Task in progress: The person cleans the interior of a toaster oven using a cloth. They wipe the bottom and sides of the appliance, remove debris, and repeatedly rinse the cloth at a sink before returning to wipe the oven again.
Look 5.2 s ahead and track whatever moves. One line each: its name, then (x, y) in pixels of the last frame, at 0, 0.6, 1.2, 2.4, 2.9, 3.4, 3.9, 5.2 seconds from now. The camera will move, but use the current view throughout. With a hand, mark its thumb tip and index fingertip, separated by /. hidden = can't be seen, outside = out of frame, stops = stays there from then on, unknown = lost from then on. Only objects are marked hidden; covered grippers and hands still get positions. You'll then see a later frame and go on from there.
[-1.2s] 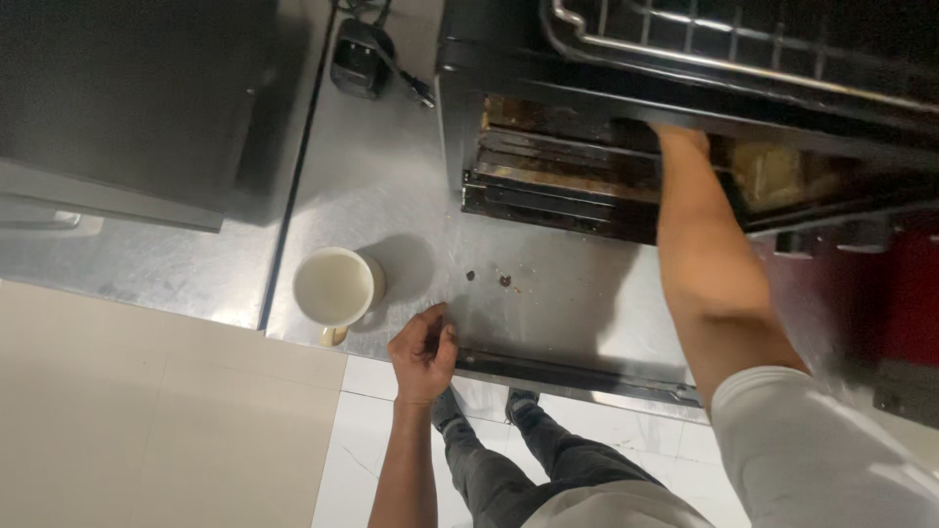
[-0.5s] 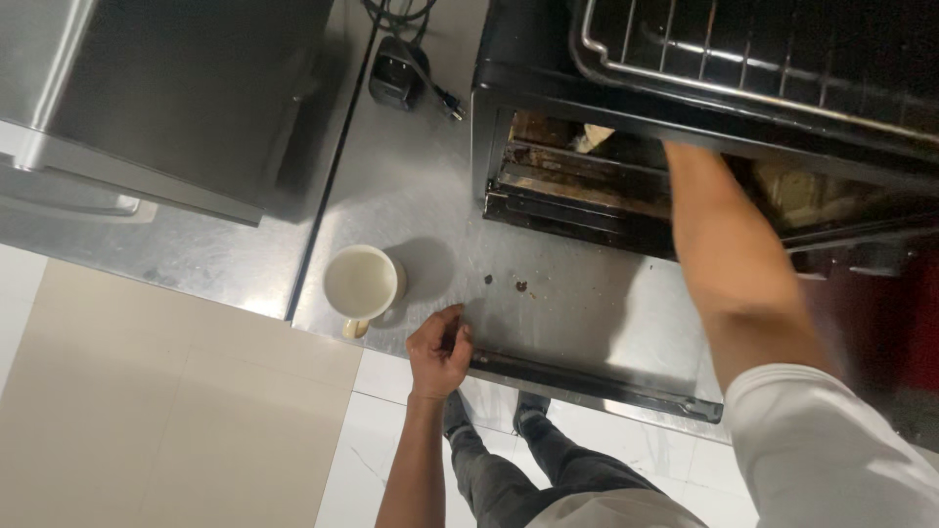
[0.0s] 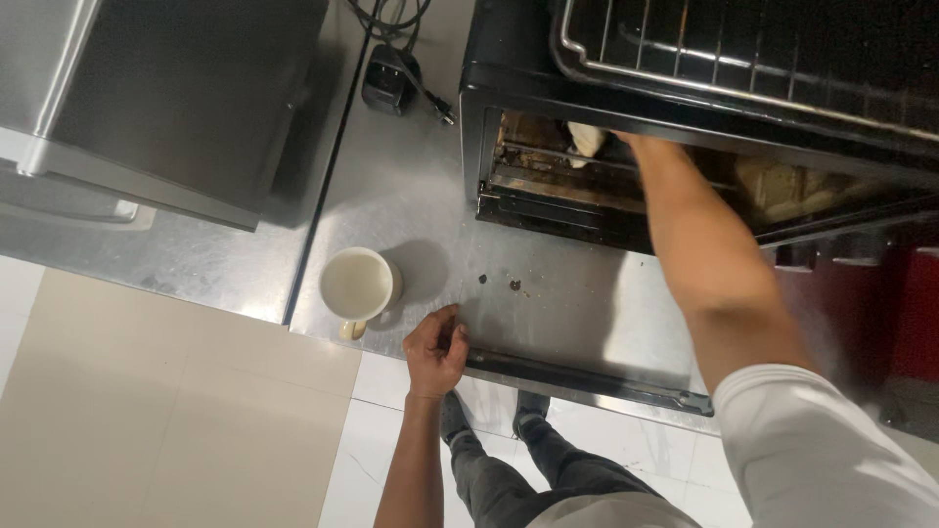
stained beige cloth: (584, 141) (574, 133) (577, 133) (600, 209) (571, 193) (587, 191) (562, 198) (549, 229)
right hand: (598, 95)/(614, 86) (576, 90)/(591, 78) (569, 100)/(581, 84) (535, 182)/(559, 163) (497, 191)/(515, 159) (551, 171)/(557, 155) (491, 196)/(513, 164) (512, 258)/(496, 242)

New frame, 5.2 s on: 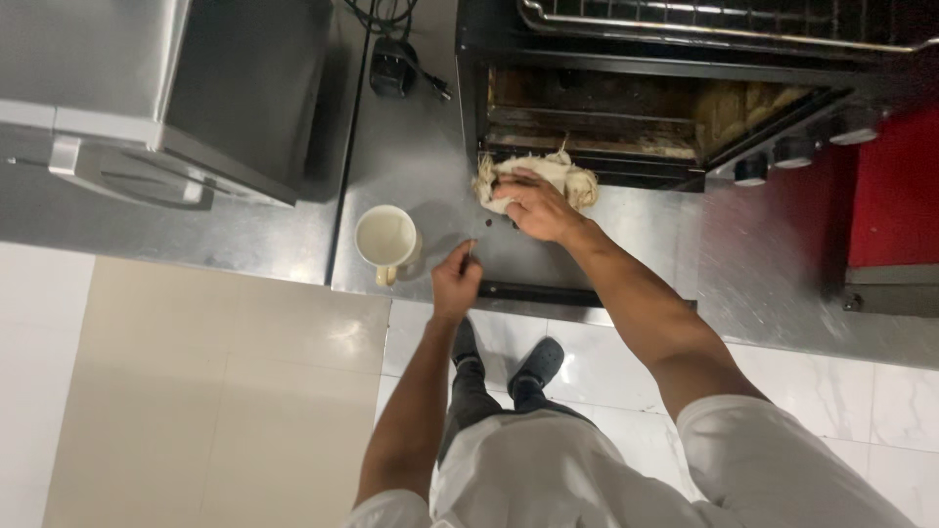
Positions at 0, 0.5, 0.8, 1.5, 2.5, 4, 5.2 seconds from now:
stained beige cloth: (543, 176) (663, 228) (621, 187) (447, 219) (527, 164) (423, 218) (442, 272)
dark burnt crumbs: (499, 223) (499, 223) (499, 223) hidden (461, 212) hidden hidden
left hand: (475, 261)/(474, 241) (445, 192)/(468, 180) (446, 188)/(475, 176) (440, 219)/(464, 206) (438, 182)/(468, 169) (414, 226)/(433, 215) (438, 259)/(460, 248)
right hand: (514, 206)/(499, 194) (669, 226)/(670, 201) (604, 214)/(619, 179) (461, 230)/(458, 210) (515, 195)/(533, 152) (437, 236)/(434, 212) (460, 273)/(453, 253)

